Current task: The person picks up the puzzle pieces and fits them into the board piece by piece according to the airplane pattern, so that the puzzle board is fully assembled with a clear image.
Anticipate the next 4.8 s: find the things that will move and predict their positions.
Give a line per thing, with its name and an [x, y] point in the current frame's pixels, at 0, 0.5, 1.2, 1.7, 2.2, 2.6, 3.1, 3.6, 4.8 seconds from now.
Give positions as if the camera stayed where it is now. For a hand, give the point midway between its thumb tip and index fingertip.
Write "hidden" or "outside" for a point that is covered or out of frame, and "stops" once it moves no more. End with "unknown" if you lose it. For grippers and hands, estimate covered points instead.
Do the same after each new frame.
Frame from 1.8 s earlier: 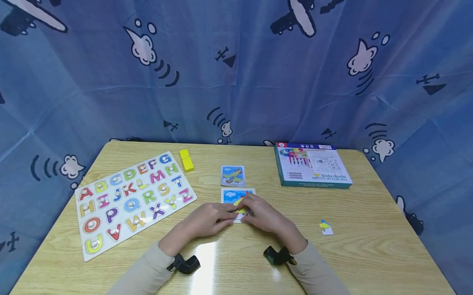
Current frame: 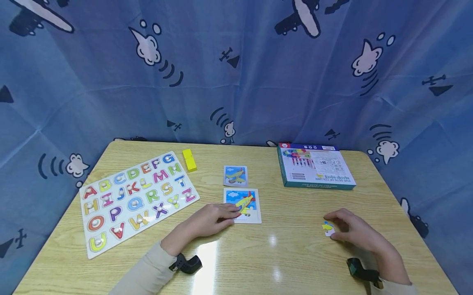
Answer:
yellow, blue and white jigsaw piece: [328, 229] [328, 228] [308, 218] [281, 212] [263, 211] [252, 213] stops
right hand: [333, 225] [336, 229] [316, 219] [288, 212] [271, 211] [261, 212] [260, 214] [259, 214] [263, 211]

